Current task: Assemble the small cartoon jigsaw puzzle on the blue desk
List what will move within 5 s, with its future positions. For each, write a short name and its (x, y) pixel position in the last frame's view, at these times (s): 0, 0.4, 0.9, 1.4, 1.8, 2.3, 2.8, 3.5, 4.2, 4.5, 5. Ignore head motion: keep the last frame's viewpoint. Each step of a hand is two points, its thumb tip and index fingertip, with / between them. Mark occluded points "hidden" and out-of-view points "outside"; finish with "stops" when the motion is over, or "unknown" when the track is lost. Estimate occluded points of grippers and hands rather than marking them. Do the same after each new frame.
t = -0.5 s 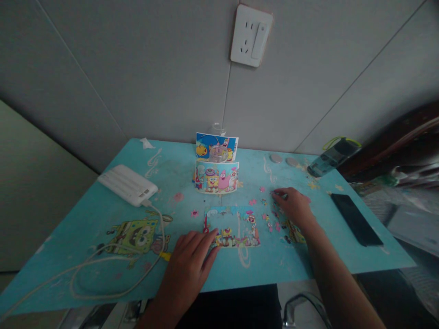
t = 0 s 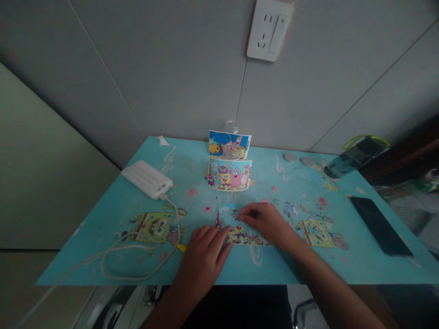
left hand: (230, 244)/(231, 229) (230, 244)/(232, 230) (230, 244)/(232, 230) (230, 243)/(232, 230) (230, 244)/(232, 229) (230, 244)/(232, 230) (231, 243)/(231, 228) (231, 245)/(237, 240) stops
right hand: (242, 217)/(241, 218) (238, 215)/(236, 214) (237, 218)/(238, 215) (238, 217)/(238, 214) (239, 218)/(233, 214) (238, 221)/(231, 217) (238, 223)/(233, 219) (237, 221)/(232, 218) (240, 222)/(236, 223) (239, 226)/(234, 223) (251, 225)/(244, 217)

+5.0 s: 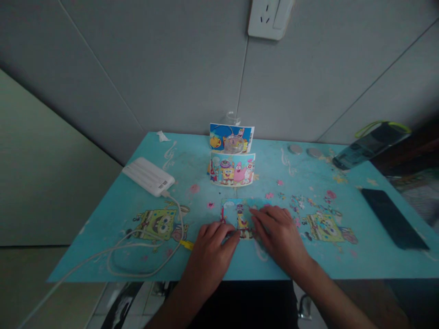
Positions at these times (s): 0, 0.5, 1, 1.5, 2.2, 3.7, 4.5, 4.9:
left hand: (235, 239)/(243, 235) (228, 234)/(228, 219) (228, 235)/(229, 222) (228, 236)/(228, 223) (227, 236)/(226, 222) (228, 235)/(228, 222) (226, 235)/(226, 223) (229, 235)/(229, 220)
right hand: (256, 221)/(249, 213) (276, 235)/(268, 226) (275, 236)/(267, 226) (331, 224)/(324, 218) (317, 206)/(313, 203) (296, 238)/(288, 232) (323, 232)/(318, 225) (328, 224)/(329, 223)

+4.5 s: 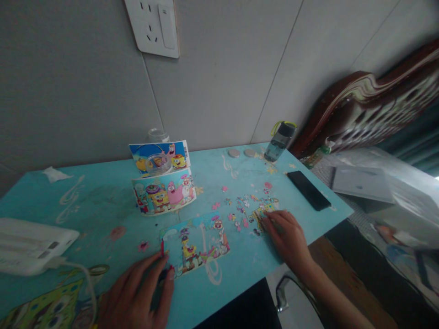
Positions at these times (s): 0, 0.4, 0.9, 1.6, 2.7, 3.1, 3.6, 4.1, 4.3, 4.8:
yellow puzzle piece: (263, 214) (267, 213) (190, 239) (189, 242) stops
yellow and blue puzzle piece: hidden hidden hidden hidden hidden hidden hidden (240, 224) (242, 223) (196, 230)
left hand: (170, 276)/(168, 260) (173, 275)/(171, 256) (185, 277)/(194, 255) (189, 276)/(193, 253) (184, 276)/(193, 253) (183, 275)/(192, 255) (182, 274)/(190, 258) stops
right hand: (266, 224)/(262, 217) (270, 213)/(272, 211) (198, 240)/(191, 241) (195, 240)/(194, 244) (228, 249)/(224, 248) (226, 250)/(224, 249) (234, 242)/(232, 241) (244, 223)/(245, 221) (245, 221)/(245, 219) (199, 228)/(195, 228)

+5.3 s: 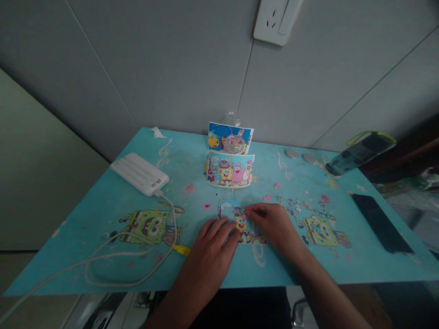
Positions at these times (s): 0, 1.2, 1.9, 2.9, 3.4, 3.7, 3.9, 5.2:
blue patterned puzzle piece: hidden hidden hidden (294, 210) (288, 213) (256, 209) (244, 206) (242, 210)
right hand: (248, 212)/(243, 211) (265, 209)/(258, 200) (291, 235)/(286, 230) (298, 217)/(294, 212) (295, 214)/(293, 214) (265, 215)/(254, 208) (248, 211)/(242, 205) (245, 216)/(240, 210)

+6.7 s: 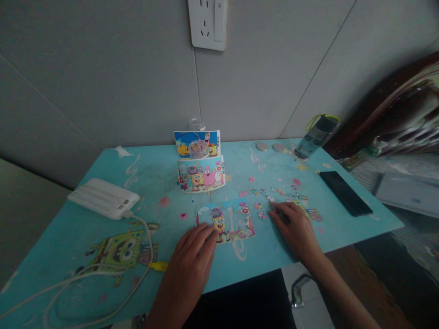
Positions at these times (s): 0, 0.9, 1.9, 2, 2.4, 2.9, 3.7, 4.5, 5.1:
pink and blue puzzle piece: (262, 216) (261, 216) (231, 210) (232, 211) (230, 212) (230, 212) (231, 211) hidden hidden
left hand: (210, 246)/(221, 233) (207, 243)/(208, 228) stops
right hand: (273, 214)/(271, 207) (268, 220)/(264, 215) (237, 207)/(235, 209) (239, 208)/(237, 209) (231, 216)/(230, 208) (232, 213)/(232, 209) (235, 211)/(232, 211) (244, 192)/(240, 193) (237, 202)/(233, 200)

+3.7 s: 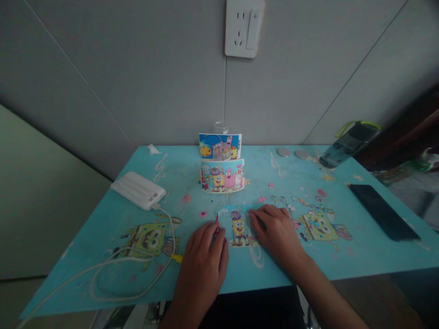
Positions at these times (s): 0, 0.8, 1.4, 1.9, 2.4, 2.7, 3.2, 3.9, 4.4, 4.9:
pink and yellow puzzle piece: hidden hidden hidden hidden (302, 203) (302, 207) (254, 219) (248, 223) stops
right hand: (253, 216)/(249, 215) (263, 197)/(259, 198) (256, 207)/(251, 205) (321, 223)/(315, 221) (306, 206)/(304, 204) (304, 207)/(305, 208) (259, 224)/(251, 217) (250, 227)/(245, 220) stops

